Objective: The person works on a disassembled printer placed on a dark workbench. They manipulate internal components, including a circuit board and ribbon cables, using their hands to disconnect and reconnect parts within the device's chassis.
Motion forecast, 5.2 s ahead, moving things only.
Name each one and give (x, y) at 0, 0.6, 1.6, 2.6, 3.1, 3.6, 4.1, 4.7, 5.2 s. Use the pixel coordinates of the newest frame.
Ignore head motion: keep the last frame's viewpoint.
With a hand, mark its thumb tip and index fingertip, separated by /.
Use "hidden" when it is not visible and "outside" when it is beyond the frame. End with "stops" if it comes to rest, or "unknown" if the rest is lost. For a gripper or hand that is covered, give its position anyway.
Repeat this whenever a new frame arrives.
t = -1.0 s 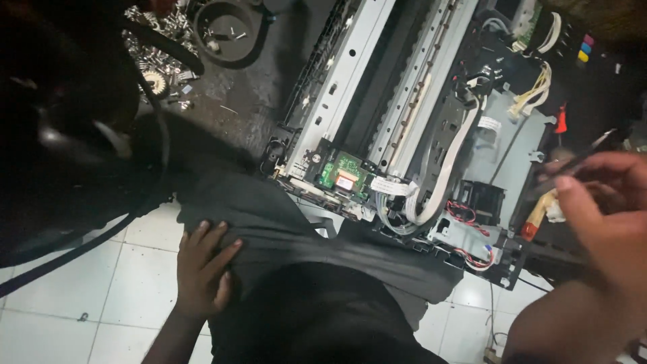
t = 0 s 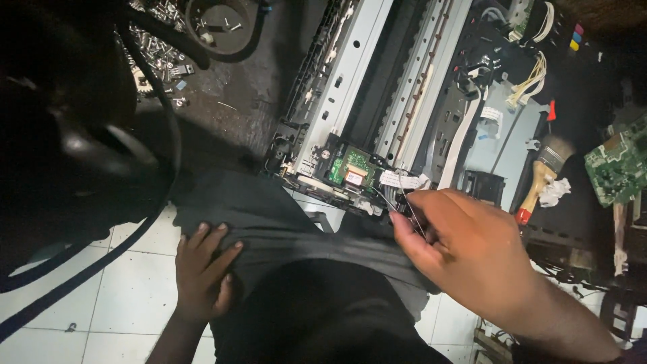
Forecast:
metal tweezers: (404, 207) (382, 203) (380, 197) (386, 208) (385, 216) (410, 229) (557, 160) (553, 176) (507, 168)
small green circuit board: (355, 169) (355, 169) (355, 169) (348, 164) (351, 164) (371, 162) (502, 116) (510, 109) (510, 109)
long white ribbon cable: (455, 152) (455, 152) (455, 152) (457, 132) (466, 130) (478, 139) (449, 161) (435, 65) (435, 65)
left hand: (231, 275)/(237, 247) (229, 276)/(234, 246) (352, 199)/(364, 170) (343, 209)/(362, 188) (339, 213)/(360, 195) (336, 211)/(363, 179) (285, 284)/(280, 300) (216, 281)/(221, 243) (219, 279)/(223, 243)
right hand: (396, 221)/(409, 204) (390, 224)/(388, 210) (390, 217)/(387, 206) (402, 208)/(371, 176) (410, 187)/(399, 189) (422, 181)/(424, 187) (538, 142)/(544, 145) (525, 174)/(538, 167) (489, 176)/(510, 152)

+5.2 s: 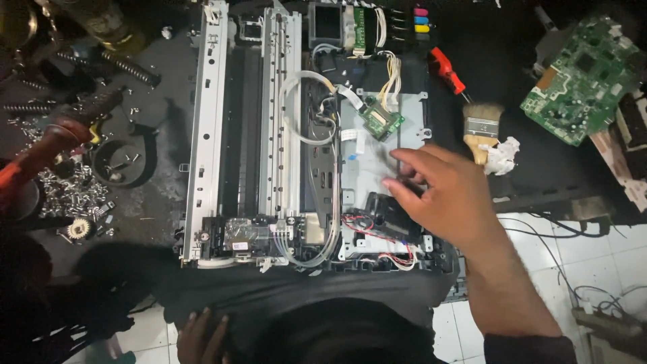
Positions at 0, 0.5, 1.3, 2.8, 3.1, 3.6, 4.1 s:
print head assembly with ink tubes: (250, 237) (250, 237) (250, 237) (250, 237) (257, 230) (255, 227) (255, 211)
left hand: (232, 351)/(224, 318) (232, 353)/(230, 320) (233, 363)/(229, 331) (206, 323)/(201, 314) (201, 225)/(188, 210) (209, 216)/(202, 204) (203, 214)/(210, 195)
right hand: (390, 183)/(394, 155) (399, 174)/(403, 159) (398, 180)/(396, 166) (318, 243)/(305, 229) (308, 251)/(304, 231) (310, 247)/(305, 225) (305, 231)/(299, 209)

